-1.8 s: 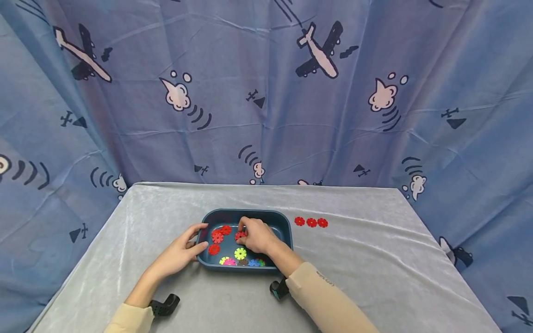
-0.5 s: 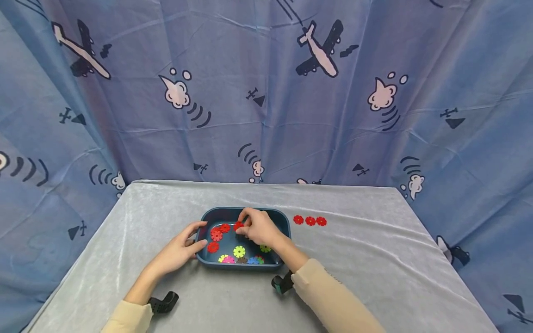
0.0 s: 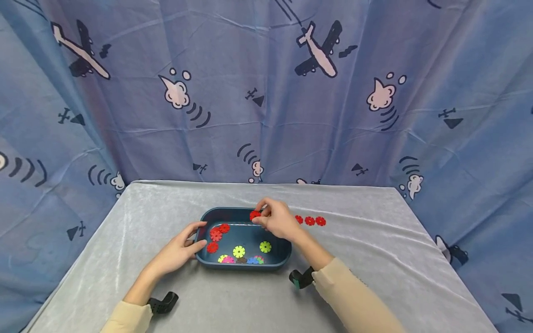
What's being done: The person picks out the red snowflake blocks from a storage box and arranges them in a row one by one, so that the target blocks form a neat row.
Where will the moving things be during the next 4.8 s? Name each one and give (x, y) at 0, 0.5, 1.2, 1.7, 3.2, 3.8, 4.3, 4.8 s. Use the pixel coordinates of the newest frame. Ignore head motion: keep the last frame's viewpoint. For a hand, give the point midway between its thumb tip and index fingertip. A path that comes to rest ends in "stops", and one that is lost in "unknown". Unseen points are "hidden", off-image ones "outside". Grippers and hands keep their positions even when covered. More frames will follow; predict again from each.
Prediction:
red snowflake block: (255, 216) (288, 204) (326, 212) (332, 222) stops
right hand: (263, 216) (298, 204) (336, 211) (341, 220) (288, 208) (259, 216) (242, 225) (227, 235)

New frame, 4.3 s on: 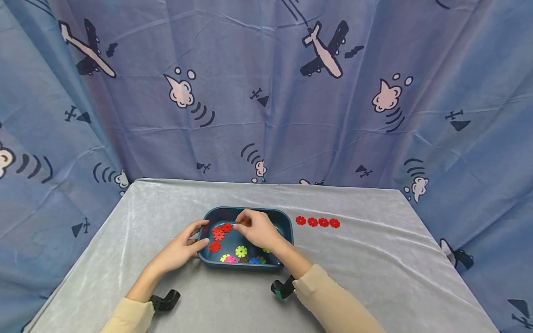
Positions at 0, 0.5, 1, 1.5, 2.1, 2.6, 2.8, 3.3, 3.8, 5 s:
red snowflake block: (215, 246) (215, 246) (215, 246) (215, 247) (216, 245) (218, 244) (220, 242) (231, 232) (260, 217) (333, 215)
right hand: (245, 225) (230, 235) (225, 244) (224, 247) (227, 245) (230, 243) (231, 241) (242, 231) (270, 216) (345, 215)

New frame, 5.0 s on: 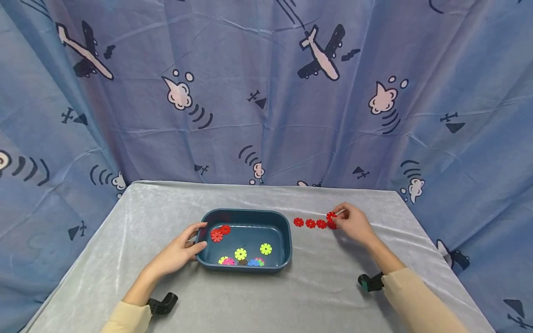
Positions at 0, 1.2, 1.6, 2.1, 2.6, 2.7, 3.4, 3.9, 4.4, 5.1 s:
red snowflake block: (331, 216) (342, 225) stops
right hand: (342, 216) (345, 214) (324, 209) (294, 206) (271, 211) (266, 213) (238, 225) (229, 232) (226, 237) (233, 237)

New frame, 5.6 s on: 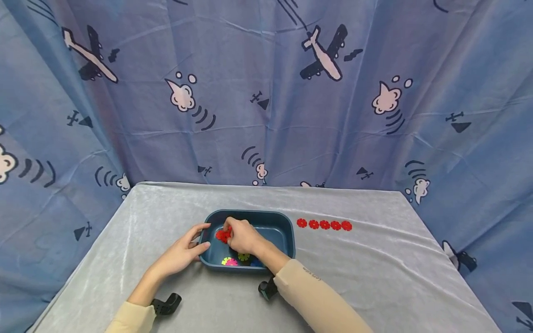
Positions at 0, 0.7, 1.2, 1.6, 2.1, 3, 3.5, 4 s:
red snowflake block: (226, 237) (237, 227) (261, 219) (286, 213) (317, 212) (356, 221) (357, 227) (357, 226)
right hand: (236, 235) (247, 227) (271, 218) (297, 214) (329, 213) (367, 221) (369, 227) (368, 226)

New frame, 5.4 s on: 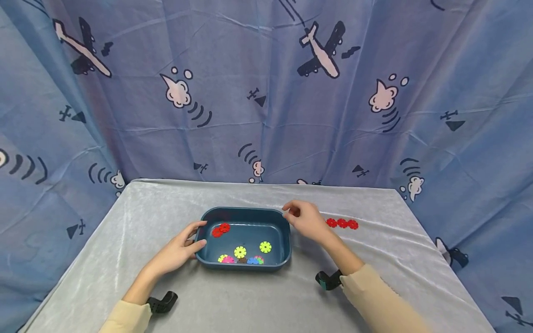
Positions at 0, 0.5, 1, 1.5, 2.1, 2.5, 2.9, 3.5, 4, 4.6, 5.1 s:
red snowflake block: (225, 228) (225, 228) (225, 228) (225, 228) (225, 231) (226, 234) (226, 235) (226, 235) (225, 233) (236, 226) (260, 215)
right hand: (292, 213) (264, 214) (245, 217) (235, 225) (234, 231) (235, 233) (236, 234) (237, 233) (237, 232) (248, 224) (272, 215)

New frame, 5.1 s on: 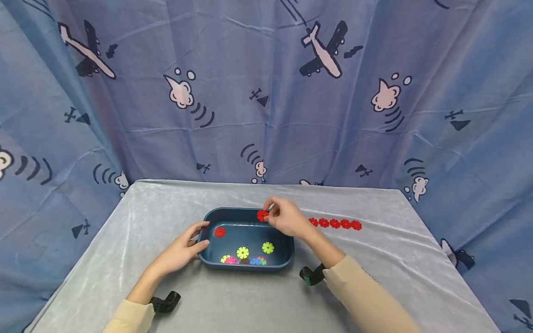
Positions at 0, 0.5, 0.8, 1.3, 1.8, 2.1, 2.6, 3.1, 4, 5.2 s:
red snowflake block: (262, 216) (298, 213) (321, 215) (349, 218) (367, 223) stops
right hand: (275, 215) (311, 213) (333, 215) (361, 217) (379, 223) (380, 226) (379, 221) (352, 209) (295, 207) (242, 218)

